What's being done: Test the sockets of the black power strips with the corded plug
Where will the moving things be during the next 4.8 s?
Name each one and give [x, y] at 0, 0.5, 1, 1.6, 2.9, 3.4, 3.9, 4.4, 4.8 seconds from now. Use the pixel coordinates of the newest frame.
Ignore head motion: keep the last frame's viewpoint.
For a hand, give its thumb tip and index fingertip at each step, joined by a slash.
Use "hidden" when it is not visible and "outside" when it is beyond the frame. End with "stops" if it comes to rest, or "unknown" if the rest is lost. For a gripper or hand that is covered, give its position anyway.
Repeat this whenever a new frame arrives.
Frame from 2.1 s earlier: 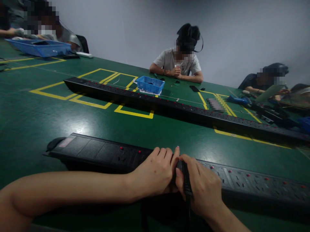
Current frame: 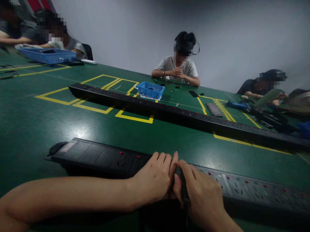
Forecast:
black corded plug: [181, 175] [215, 185] [208, 190] [207, 189] [210, 188] [209, 186] [212, 187] outside [199, 178]
long black power strip: [179, 177] [205, 186] [196, 189] [193, 187] [193, 185] stops
left hand: [175, 177]/[179, 153] [214, 193]/[206, 162] [186, 198]/[193, 165] [186, 198]/[195, 165] [188, 196]/[195, 165] [188, 197]/[196, 165] [188, 195]/[196, 164] [189, 197]/[196, 164] [188, 196]/[193, 161]
right hand: [180, 173]/[178, 162] [215, 185]/[210, 173] [217, 191]/[215, 177] [221, 185]/[213, 173] [220, 194]/[207, 175] [226, 196]/[215, 172] [230, 180]/[220, 159] outside [210, 179]/[201, 166]

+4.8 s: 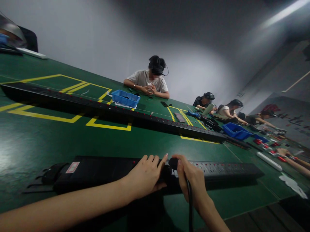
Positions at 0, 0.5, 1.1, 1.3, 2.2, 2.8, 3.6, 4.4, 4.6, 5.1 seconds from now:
black corded plug: [173, 165] [170, 168] [169, 165] [167, 168] stops
right hand: [179, 162]/[174, 156] [177, 166]/[172, 158] [174, 162]/[168, 157] [172, 165]/[166, 158] [173, 178]/[171, 163] [173, 178]/[171, 163] [172, 175]/[170, 162] [168, 174]/[170, 162] stops

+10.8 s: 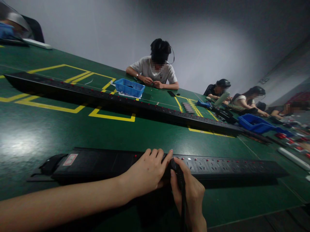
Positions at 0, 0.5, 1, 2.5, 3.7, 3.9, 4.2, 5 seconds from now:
black corded plug: [174, 166] [174, 166] [174, 167] [174, 167] [182, 163] [162, 161] [158, 161] [158, 169]
left hand: [166, 175]/[173, 150] [166, 177]/[173, 151] [165, 177]/[173, 151] [165, 177]/[174, 151] [162, 181]/[162, 147] [162, 179]/[155, 148] [161, 178]/[155, 148] [152, 176]/[156, 154]
right hand: [174, 172]/[175, 159] [174, 173]/[175, 159] [175, 173]/[175, 160] [174, 173]/[175, 159] [183, 160]/[184, 156] [160, 154]/[161, 154] [155, 157]/[157, 155] [157, 165]/[158, 159]

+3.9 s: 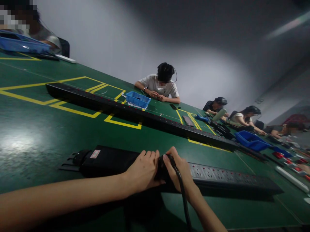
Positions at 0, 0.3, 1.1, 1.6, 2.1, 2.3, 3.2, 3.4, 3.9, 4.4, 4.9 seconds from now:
black corded plug: [166, 162] [163, 162] [163, 169] [160, 168] [161, 170] stops
left hand: [164, 179]/[159, 153] [163, 179]/[159, 153] [157, 176]/[160, 157] [156, 172]/[161, 154] [153, 172]/[162, 155] stops
right hand: [165, 156]/[165, 157] [161, 158]/[162, 158] [162, 165]/[162, 161] [160, 164]/[159, 157] [160, 168]/[158, 157] stops

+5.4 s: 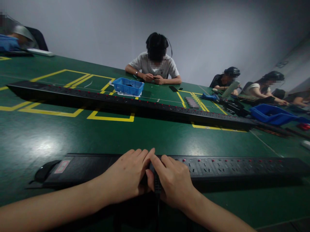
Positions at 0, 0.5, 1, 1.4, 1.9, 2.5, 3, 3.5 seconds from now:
black corded plug: [155, 174] [155, 173] [184, 166] [197, 167] [168, 164] [167, 163] [165, 167] [167, 168]
long black power strip: [172, 171] [175, 171] [203, 173] [202, 179] [194, 177] [192, 176] [189, 174] [189, 174]
left hand: [145, 175]/[156, 151] [147, 174]/[156, 152] [185, 179]/[179, 149] [168, 182]/[169, 152] [167, 182]/[159, 150] [168, 182]/[162, 148] [167, 180]/[161, 150] [166, 180]/[161, 149]
right hand: [152, 172]/[149, 156] [152, 170]/[151, 154] [185, 166]/[181, 159] [200, 166]/[196, 156] [166, 154]/[171, 157] [166, 155]/[171, 157] [163, 163]/[168, 165] [163, 168]/[161, 161]

